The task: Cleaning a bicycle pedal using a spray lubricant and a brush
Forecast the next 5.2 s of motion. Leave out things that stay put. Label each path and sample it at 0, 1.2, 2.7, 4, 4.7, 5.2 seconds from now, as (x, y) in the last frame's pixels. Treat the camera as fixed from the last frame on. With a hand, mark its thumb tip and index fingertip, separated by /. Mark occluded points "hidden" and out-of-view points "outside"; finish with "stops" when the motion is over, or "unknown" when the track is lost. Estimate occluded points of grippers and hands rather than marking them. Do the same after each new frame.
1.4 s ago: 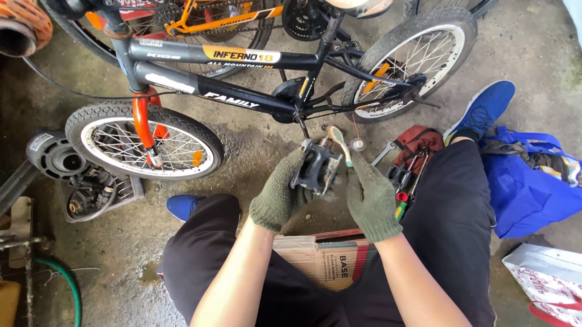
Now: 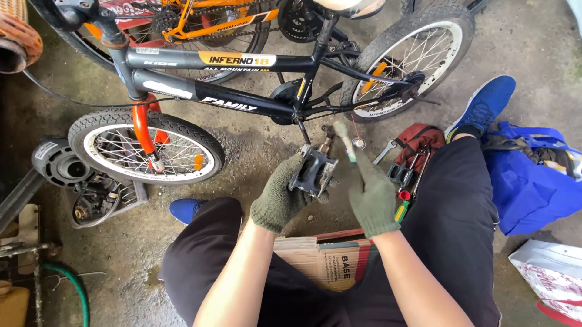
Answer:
white and green toothbrush: (349, 147) (337, 159) (355, 146) (347, 150) (340, 152) (347, 146)
left hand: (298, 159)/(321, 148) (299, 164)/(315, 153) (300, 157)/(305, 145) (318, 163)/(319, 146) (325, 155)/(321, 164) (323, 152)/(320, 162)
right hand: (355, 170)/(354, 149) (346, 175)/(342, 160) (361, 162)/(356, 150) (359, 161)/(351, 147) stops

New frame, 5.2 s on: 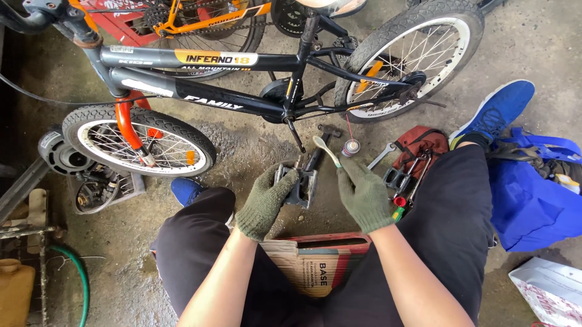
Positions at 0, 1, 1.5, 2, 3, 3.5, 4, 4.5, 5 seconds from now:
black bicycle pedal: (296, 186) (294, 183) (296, 188) (293, 189) (272, 174) (276, 172) (282, 175) (275, 170) (276, 170)
white and green toothbrush: (333, 157) (314, 170) (317, 170) (317, 161) (320, 160) (305, 169) (308, 166) stops
left hand: (303, 165)/(302, 174) (300, 162)/(298, 159) (305, 174)/(300, 173) (305, 177)/(298, 172) (291, 173)/(281, 163) (294, 171)/(283, 164) (300, 175)/(288, 168) (295, 167)/(283, 161) (298, 170)/(287, 172)
right hand: (339, 172)/(335, 159) (326, 181)/(322, 169) (331, 179)/(325, 167) (329, 181)/(323, 165) (326, 177)/(326, 169) (312, 184)/(312, 177) stops

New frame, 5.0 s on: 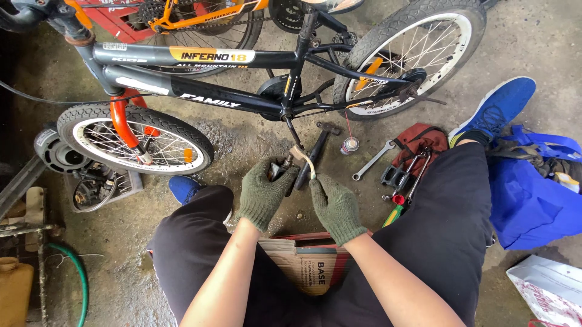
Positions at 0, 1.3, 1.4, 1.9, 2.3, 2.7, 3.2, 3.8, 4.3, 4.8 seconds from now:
black bicycle pedal: (277, 170) (285, 175) (285, 173) (291, 186) (285, 180) (287, 179) (296, 182) (294, 182) (290, 178) (278, 170)
white and green toothbrush: (309, 163) (308, 168) (309, 167) (320, 162) (317, 165) (312, 164) (317, 161) (322, 158) (315, 163) (332, 149)
left hand: (300, 170)/(288, 171) (303, 180)/(293, 173) (302, 178)/(293, 171) (302, 173)/(297, 166) (290, 162)/(282, 159) (292, 168)/(286, 166) (305, 172)/(301, 173) (304, 169)/(301, 167) (306, 172)/(298, 165) (295, 173)/(285, 156)
right hand: (311, 185)/(315, 177) (315, 185)/(315, 179) (315, 185)/(316, 180) (322, 178)/(322, 170) (323, 184)/(326, 175) (317, 181)/(320, 172) (320, 176)/(320, 170) (326, 172)/(327, 167) (321, 176)/(323, 166) (332, 167)/(326, 171)

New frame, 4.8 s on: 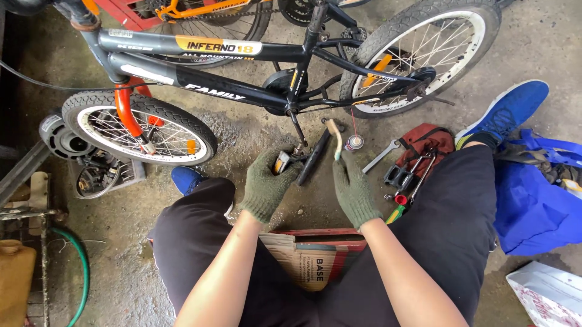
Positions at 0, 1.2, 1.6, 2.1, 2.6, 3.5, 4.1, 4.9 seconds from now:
black bicycle pedal: (284, 163) (289, 163) (291, 162) (296, 167) (291, 161) (295, 163) (297, 164) (290, 161)
white and green toothbrush: (339, 144) (316, 168) (318, 166) (316, 167) (317, 165) (316, 169) (319, 168) (321, 170)
left hand: (301, 167)/(292, 149) (301, 163)/(295, 148) (306, 165)/(299, 150) (311, 170)/(303, 158) (303, 163)/(299, 150) stops
right hand: (339, 162)/(332, 166) (327, 177)/(328, 196) (325, 177)/(325, 187) (325, 175)/(329, 193) (328, 173)/(332, 191) (331, 174)/(337, 197) (324, 181)/(321, 180) (328, 184)/(326, 181)

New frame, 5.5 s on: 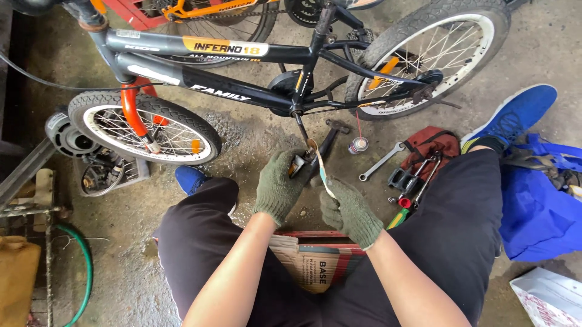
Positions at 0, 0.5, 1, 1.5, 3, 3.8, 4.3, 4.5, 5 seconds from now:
black bicycle pedal: (297, 165) (285, 159) (283, 157) (292, 162) stops
white and green toothbrush: (322, 169) (325, 173) (321, 177) (323, 175) (329, 157) (338, 152) (323, 159) (335, 154) (337, 159)
left hand: (310, 167)/(303, 155) (297, 158)/(290, 147) (295, 158)/(287, 145) (306, 162)/(301, 151) (303, 163)/(296, 148) (303, 164)/(298, 147) (304, 162)/(300, 147) (304, 163)/(300, 146) (315, 168)/(306, 151)
right hand: (341, 174)/(341, 199) (351, 179)/(344, 201) (330, 186)/(326, 193) (334, 179)/(338, 203) (329, 180)/(332, 182) (339, 177)/(338, 169) (328, 178)/(325, 176) (334, 176)/(335, 170) (335, 179)/(335, 170)

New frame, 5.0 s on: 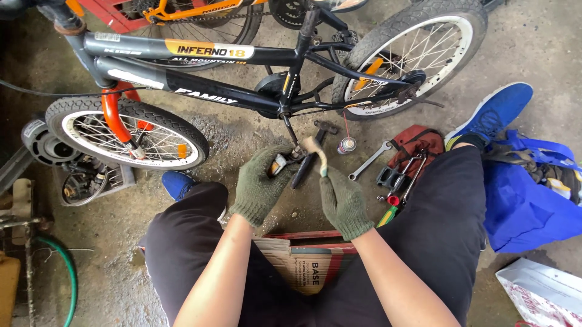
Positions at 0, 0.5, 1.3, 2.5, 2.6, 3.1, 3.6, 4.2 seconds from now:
black bicycle pedal: (280, 163) (280, 164) (279, 167) (286, 116) (283, 123) (280, 114) (280, 117) (283, 113)
white and green toothbrush: (322, 158) (317, 157) (317, 155) (310, 106) (321, 81) (324, 92) (309, 102) (335, 84)
left hand: (300, 169)/(290, 152) (301, 168)/(293, 152) (300, 173)/(293, 154) (298, 106)/(292, 94) (289, 114)/(296, 108) (289, 106)/(280, 91) (294, 108)/(286, 96) (282, 110)/(291, 98)
right hand: (321, 178)/(321, 170) (323, 174)/(319, 166) (321, 173)/(317, 165) (335, 112)/(320, 94) (339, 102)/(332, 80) (339, 105)/(335, 84) (328, 109)/(318, 88) (345, 101)/(340, 82)

